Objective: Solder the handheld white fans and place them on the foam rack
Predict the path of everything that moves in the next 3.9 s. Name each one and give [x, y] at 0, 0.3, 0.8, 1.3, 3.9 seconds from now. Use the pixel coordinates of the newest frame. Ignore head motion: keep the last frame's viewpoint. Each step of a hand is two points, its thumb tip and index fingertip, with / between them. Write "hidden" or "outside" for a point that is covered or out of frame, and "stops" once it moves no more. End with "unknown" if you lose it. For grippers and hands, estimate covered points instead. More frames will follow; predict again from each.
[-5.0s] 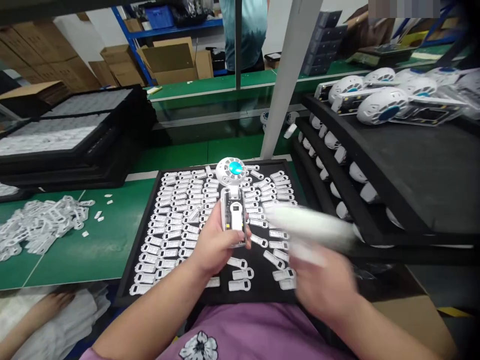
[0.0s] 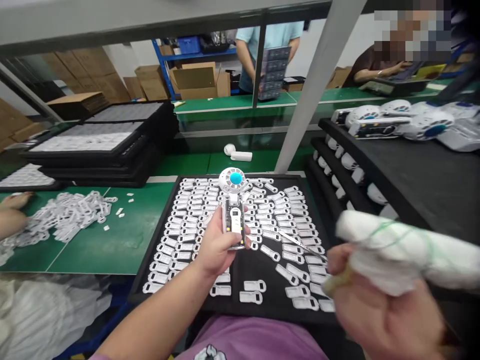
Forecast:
cloth-wrapped mallet with yellow handle: hidden [300, 249] [304, 265] [281, 254] [319, 259]
white handheld fan: [234, 205] [243, 205] [243, 213] [241, 224] [215, 157]
small white plastic cover plate: [236, 222] [244, 227] [243, 232] [242, 243] hidden
left hand: [245, 239]/[240, 211] [256, 248]/[250, 215] [256, 253]/[249, 217] [251, 260]/[245, 222] [228, 156]/[215, 143]

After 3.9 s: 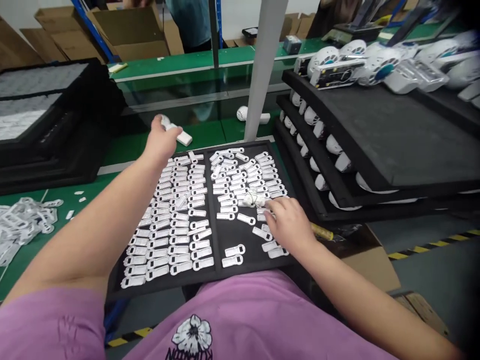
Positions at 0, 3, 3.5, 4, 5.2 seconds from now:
cloth-wrapped mallet with yellow handle: [289, 215] hidden [256, 197] [283, 236] [268, 215]
white handheld fan: [174, 131] [268, 119] stops
white handheld fan: [356, 71] [218, 169] [225, 179] [218, 177] [239, 104]
small white plastic cover plate: hidden [223, 186] [229, 201] [222, 196] hidden
left hand: [186, 126]/[169, 112] [235, 202]/[224, 177] [239, 215]/[228, 180] [207, 183]/[223, 179] unknown

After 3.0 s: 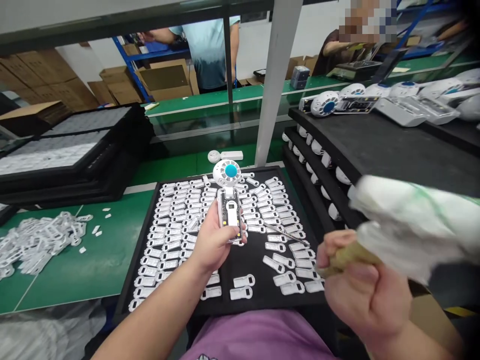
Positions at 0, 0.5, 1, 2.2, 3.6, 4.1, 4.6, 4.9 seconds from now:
cloth-wrapped mallet with yellow handle: hidden [263, 227] [291, 270] [278, 244] [301, 250] stops
white handheld fan: [229, 197] [235, 206] [228, 204] [249, 138] stops
white handheld fan: [341, 103] [341, 103] [341, 103] [341, 103] [183, 220] [191, 204] [235, 214] [255, 213]
small white plastic cover plate: [233, 213] [238, 228] [231, 222] hidden hidden hidden hidden hidden
small white plastic cover plate: hidden hidden hidden hidden [256, 239] [251, 250] [269, 246] [269, 240]
left hand: [244, 230]/[234, 204] [248, 243]/[237, 207] [218, 210]/[233, 206] unknown

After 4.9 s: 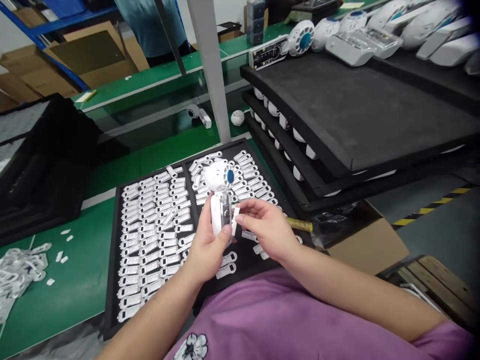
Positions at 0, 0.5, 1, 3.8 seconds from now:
cloth-wrapped mallet with yellow handle: [289, 223] [260, 214] [312, 208] hidden
white handheld fan: [221, 196] [209, 196] [183, 193] [184, 169]
small white plastic cover plate: [235, 221] [216, 218] [184, 208] [183, 193]
left hand: [233, 224]/[214, 194] [226, 228]/[212, 200] [198, 221]/[188, 197] [140, 179]/[181, 175]
right hand: [234, 218]/[237, 209] [251, 221]/[252, 206] [256, 228]/[250, 219] unknown

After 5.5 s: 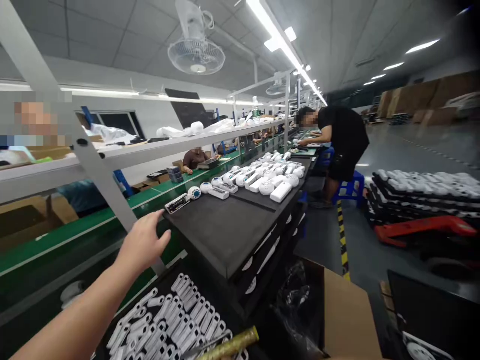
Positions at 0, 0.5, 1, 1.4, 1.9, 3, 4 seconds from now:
cloth-wrapped mallet with yellow handle: [225, 349] [225, 349] [225, 349] [225, 349] [225, 349] [214, 338] outside
white handheld fan: [184, 199] [189, 198] [152, 209] outside outside outside outside
left hand: [168, 230]/[162, 211] [187, 208]/[180, 203] [143, 216]/[157, 215] outside outside outside outside

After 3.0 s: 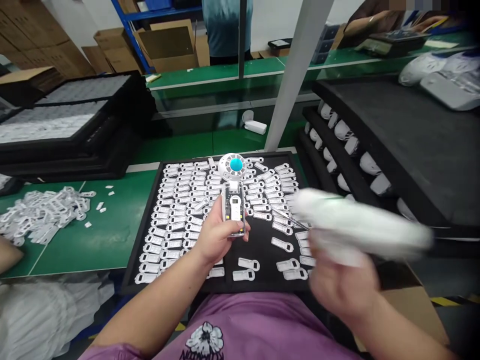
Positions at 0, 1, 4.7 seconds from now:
cloth-wrapped mallet with yellow handle: [353, 232] [291, 228] [368, 246]
left hand: [247, 224]/[238, 203] [208, 196]/[234, 197] unknown
right hand: [306, 243]/[297, 237] [279, 254]/[276, 258] [270, 245]/[264, 233]

